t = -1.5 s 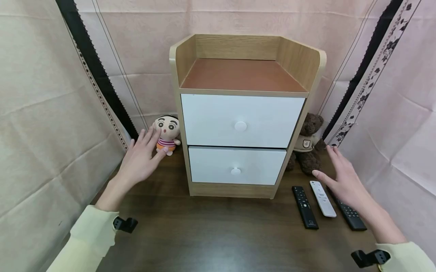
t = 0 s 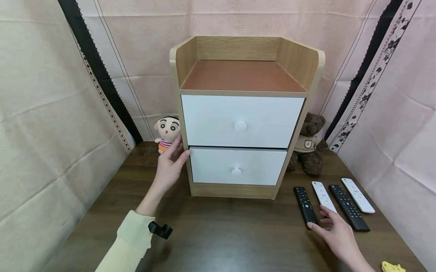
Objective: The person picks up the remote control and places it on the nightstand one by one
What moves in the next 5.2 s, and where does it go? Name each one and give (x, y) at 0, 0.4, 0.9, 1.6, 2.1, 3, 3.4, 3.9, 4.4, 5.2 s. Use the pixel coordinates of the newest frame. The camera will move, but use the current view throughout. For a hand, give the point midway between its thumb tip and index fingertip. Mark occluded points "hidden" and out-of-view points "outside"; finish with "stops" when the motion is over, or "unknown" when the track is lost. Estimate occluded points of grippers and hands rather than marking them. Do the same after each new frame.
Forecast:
black remote with green button: (306, 207) (306, 207) (306, 207) (306, 207) (308, 210) (312, 211) (316, 203) (324, 184) (329, 169) (342, 146)
right hand: (312, 215) (311, 218) (310, 222) (311, 224) (314, 226) (321, 224) (326, 218) (335, 201) (341, 187) (356, 169)

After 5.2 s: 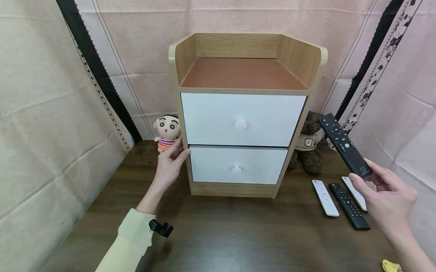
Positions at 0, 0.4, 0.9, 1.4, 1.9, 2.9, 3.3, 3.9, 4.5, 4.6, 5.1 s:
black remote with green button: (344, 144) (342, 134) (322, 116) (285, 94) (258, 72) (220, 60) (212, 63) (210, 70) (208, 71) stops
right hand: (358, 168) (357, 159) (339, 142) (300, 119) (269, 93) (225, 77) (216, 78) (209, 82) (203, 81) (203, 83) (212, 70)

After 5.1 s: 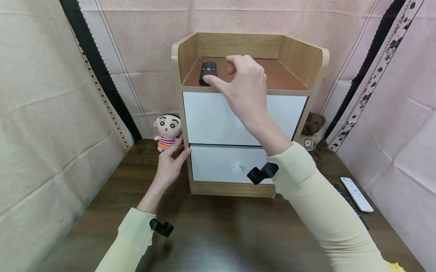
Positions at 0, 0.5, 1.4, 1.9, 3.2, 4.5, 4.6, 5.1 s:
right hand: (214, 70) (269, 87) (337, 150) (344, 175) (330, 207) stops

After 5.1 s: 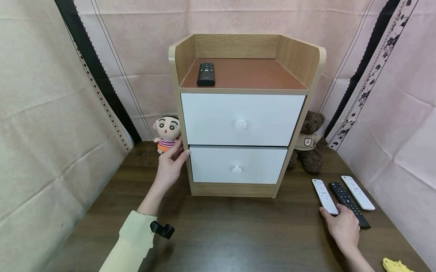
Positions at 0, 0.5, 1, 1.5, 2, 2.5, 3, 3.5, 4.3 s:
white remote control: (325, 196) (327, 198) (328, 199) (331, 193) (327, 181) (327, 167) (338, 156) (341, 148) (316, 120)
right hand: (329, 206) (332, 208) (335, 210) (338, 204) (336, 193) (338, 182) (348, 175) (352, 169) (329, 141)

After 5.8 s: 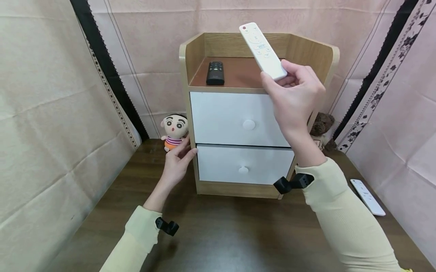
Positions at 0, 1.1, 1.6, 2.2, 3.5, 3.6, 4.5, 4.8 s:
white remote control: (263, 51) (245, 72) (242, 72) stops
right hand: (272, 67) (245, 75) (239, 77) (239, 77) (348, 169) (351, 173) (363, 204) (367, 210)

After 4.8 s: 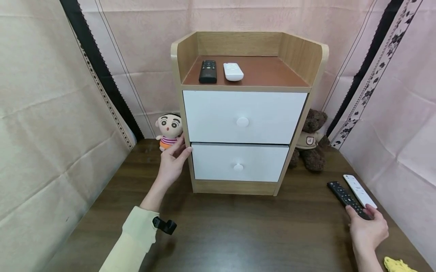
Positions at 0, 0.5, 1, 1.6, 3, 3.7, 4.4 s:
long black remote control: (348, 201) (350, 204) (351, 205) (352, 207) (347, 205) (353, 200) (353, 177)
right hand: (359, 204) (362, 212) (361, 216) (360, 221) (353, 216) (360, 209) (356, 191)

